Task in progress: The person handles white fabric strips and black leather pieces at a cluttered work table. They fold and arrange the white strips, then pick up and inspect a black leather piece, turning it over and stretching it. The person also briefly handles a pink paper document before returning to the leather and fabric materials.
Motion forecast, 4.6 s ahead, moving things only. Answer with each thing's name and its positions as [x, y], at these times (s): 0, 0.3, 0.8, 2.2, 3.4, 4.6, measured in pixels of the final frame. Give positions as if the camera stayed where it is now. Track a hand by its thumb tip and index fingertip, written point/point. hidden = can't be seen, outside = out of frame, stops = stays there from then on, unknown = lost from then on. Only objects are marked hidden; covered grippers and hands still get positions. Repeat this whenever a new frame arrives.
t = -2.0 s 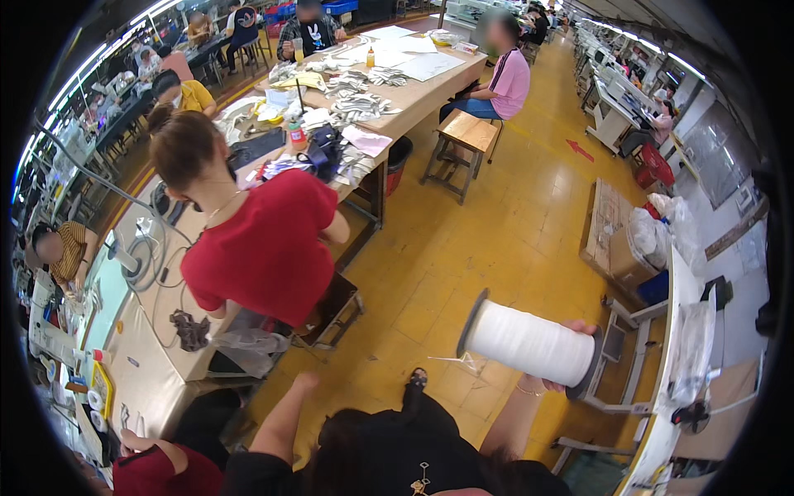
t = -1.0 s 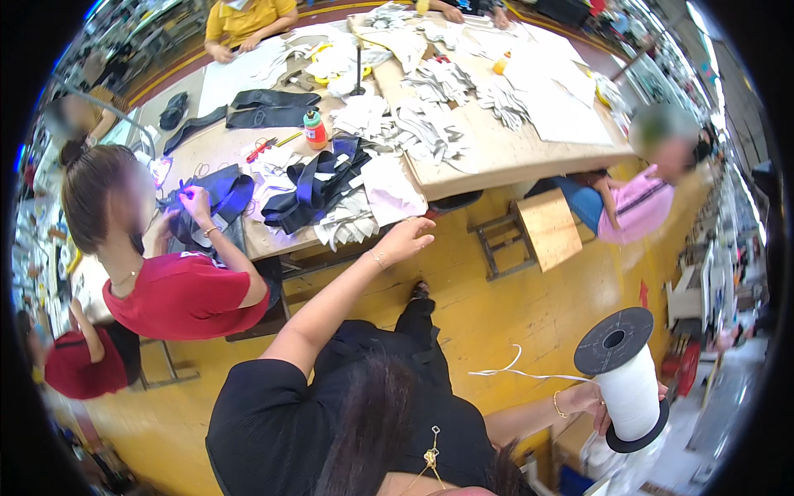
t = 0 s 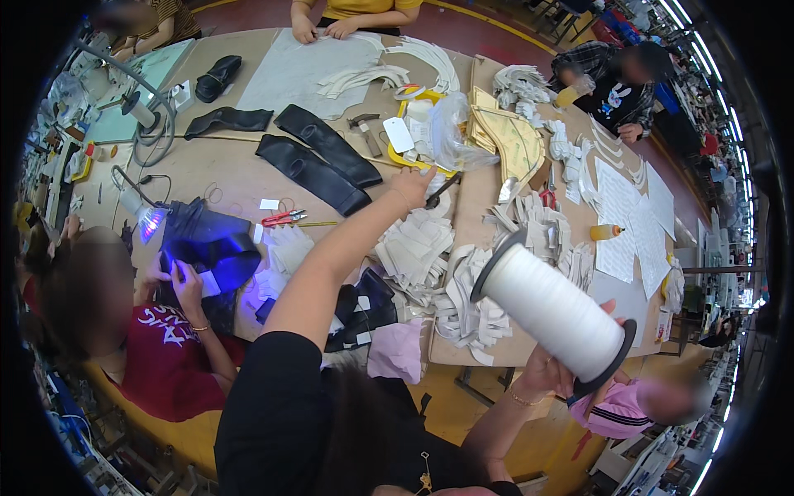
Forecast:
large spool of white tape: [552, 310] [532, 221] [490, 168] [444, 187] stops
crumpled white wad: [398, 176] [387, 167] [417, 118] [422, 118] hidden hidden
stack of white fabric strips: [578, 264] [578, 264] [578, 264] [578, 264] [578, 264] [565, 289]
left hand: [426, 206]/[429, 171] [404, 172]/[388, 151] [419, 141]/[398, 117] [425, 268]/[422, 242] [506, 334]/[503, 326] [548, 307]/[542, 307]
right hand: [608, 344]/[611, 298] [588, 266]/[581, 230] [545, 188]/[533, 176] [467, 194]/[455, 188] [564, 304]/[558, 298] [569, 260]/[573, 252]

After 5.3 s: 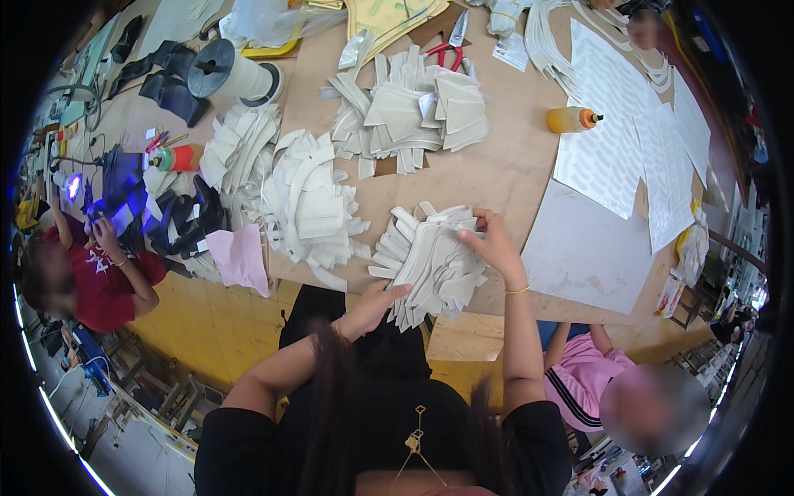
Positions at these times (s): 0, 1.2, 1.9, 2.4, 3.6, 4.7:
stack of white fabric strips: [429, 263] [433, 261] [469, 279] [177, 196] [129, 104] [118, 109]
left hand: [408, 286]/[414, 284] [415, 276]/[431, 273] [445, 327]/[455, 300] [151, 295]/[194, 215] [133, 133]/[138, 126] [95, 160]/[108, 141]
right hand: [459, 231]/[476, 213] [508, 284]/[462, 254] [543, 305]/[519, 257] [400, 174]/[300, 109] [127, 75]/[126, 86] [117, 278]/[119, 263]

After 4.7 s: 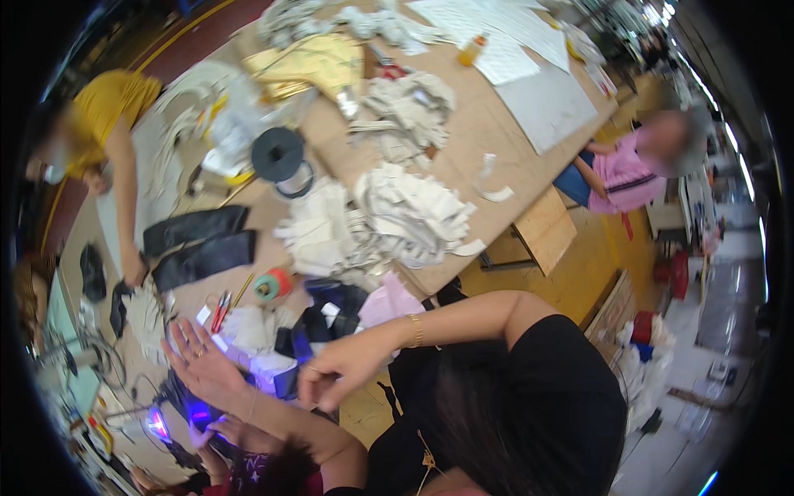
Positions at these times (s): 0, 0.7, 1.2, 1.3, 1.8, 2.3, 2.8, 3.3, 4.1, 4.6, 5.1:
wooden stool: [543, 231] [547, 223] [541, 228] [539, 227] [499, 267] [466, 294] [473, 302] stops
curved white strip with shiny backing: [484, 184] [484, 184] [484, 184] [484, 184] [484, 184] [484, 184] [484, 184] [476, 171] [474, 159] [499, 137] [567, 226]
left hand: [177, 347]/[177, 324] [510, 287]/[498, 292] [519, 243]/[511, 249] [519, 241]/[507, 248] [474, 278]/[461, 287] [441, 308]/[425, 318] [449, 369]/[432, 378] [454, 439]/[444, 445] [424, 450]/[419, 449] [388, 430]/[385, 428] [398, 374]/[388, 367]
right hand: [329, 413]/[310, 407] [551, 255]/[550, 248] [555, 205]/[554, 207] [553, 203]/[552, 207] [516, 244]/[521, 244] [491, 266]/[497, 264] [467, 190]/[468, 175] [469, 192]/[466, 182] [478, 174]/[479, 167] [502, 130]/[496, 128] [590, 219]/[584, 203]

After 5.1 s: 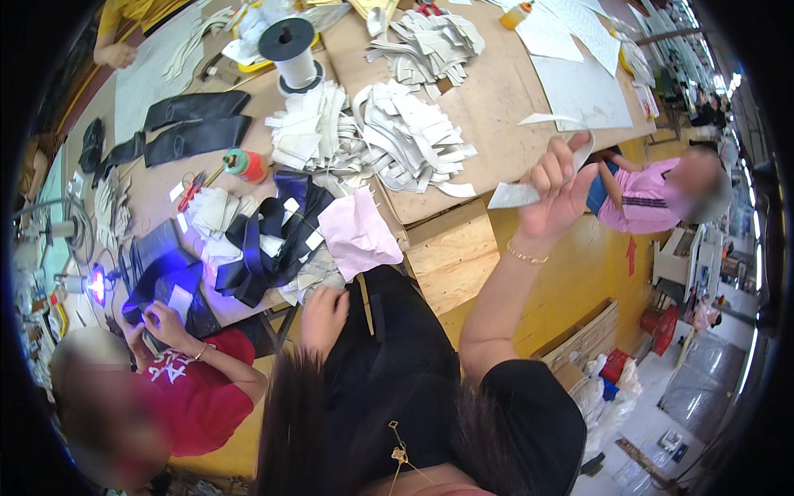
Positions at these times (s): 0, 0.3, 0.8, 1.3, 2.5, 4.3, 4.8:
curved white strip with shiny backing: [564, 164] [547, 212] [572, 227] [571, 216] [550, 142] [95, 209] [105, 209]
short white fabric strip: [462, 154] [462, 154] [477, 168] [469, 171] [359, 78] hidden hidden
left hand: [344, 302]/[337, 291] [453, 219]/[458, 204] [459, 189]/[451, 188] [438, 178]/[435, 179] [356, 101]/[352, 94] [190, 322]/[189, 323] [164, 295]/[167, 307]
right hand: [592, 163]/[587, 138] [565, 207]/[566, 187] [588, 224]/[590, 200] [586, 216]/[585, 191] [559, 152]/[544, 134] [95, 207]/[85, 209] [123, 201]/[117, 193]

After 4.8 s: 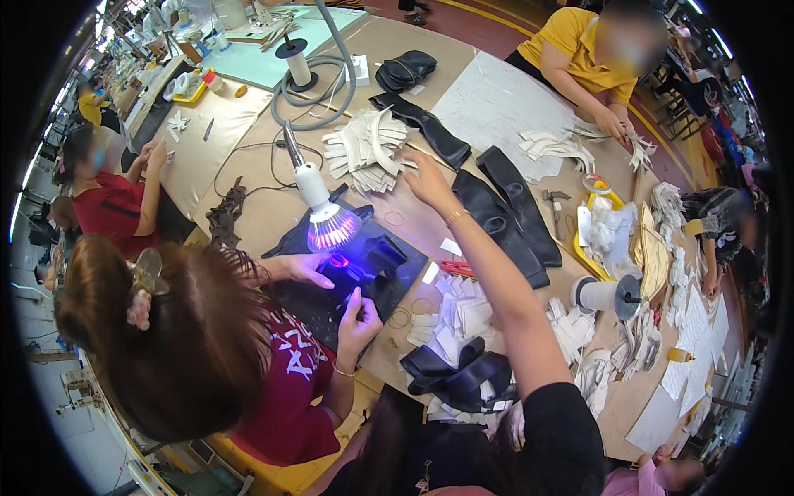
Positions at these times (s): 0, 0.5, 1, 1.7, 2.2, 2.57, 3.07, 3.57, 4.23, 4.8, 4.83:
brown cut piece: [618, 375] [618, 375] [618, 375] [618, 375] [618, 375] [618, 375] [618, 375] [618, 375] [618, 375] [630, 401] [633, 404]
left hand: [354, 295]/[346, 308] [401, 439]/[401, 422] [465, 473]/[470, 459] [414, 473]/[413, 455] [351, 464]/[344, 447] [370, 456]/[366, 437] [498, 439]/[498, 425] [597, 362]/[592, 364] [611, 339]/[608, 340] stops
right hand: [405, 175]/[405, 157] [517, 392]/[516, 374] [535, 492]/[536, 479] [495, 475]/[497, 460] [414, 480]/[410, 463] [481, 456]/[489, 435] [624, 394]/[621, 389] [616, 374]/[617, 374] [615, 374]/[616, 375] [620, 408]/[617, 404] [622, 410]/[619, 406]

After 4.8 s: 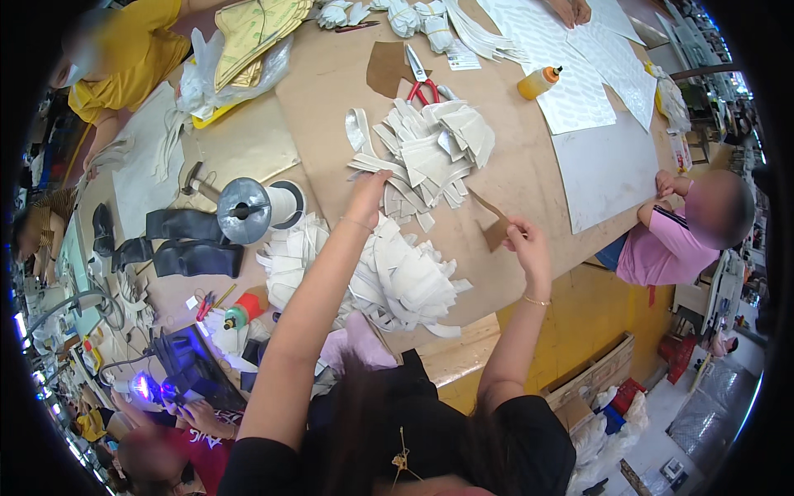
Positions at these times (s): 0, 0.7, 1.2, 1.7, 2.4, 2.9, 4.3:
brown cut piece: [494, 226] [386, 53] [371, 53] outside [249, 490] [315, 466] hidden
brown cut piece: [388, 69] [388, 69] [380, 78] outside outside [316, 475] hidden
left hand: [387, 171]/[392, 172] [393, 170]/[396, 171] [402, 171]/[401, 170] [408, 164]/[401, 165] [365, 336]/[366, 327] [387, 442]/[388, 437] [347, 375]/[354, 372]
right hand: [510, 225]/[506, 219] [405, 59]/[414, 50] [392, 65]/[409, 60] outside [235, 463]/[216, 458] [317, 449]/[309, 436] [452, 259]/[448, 264]

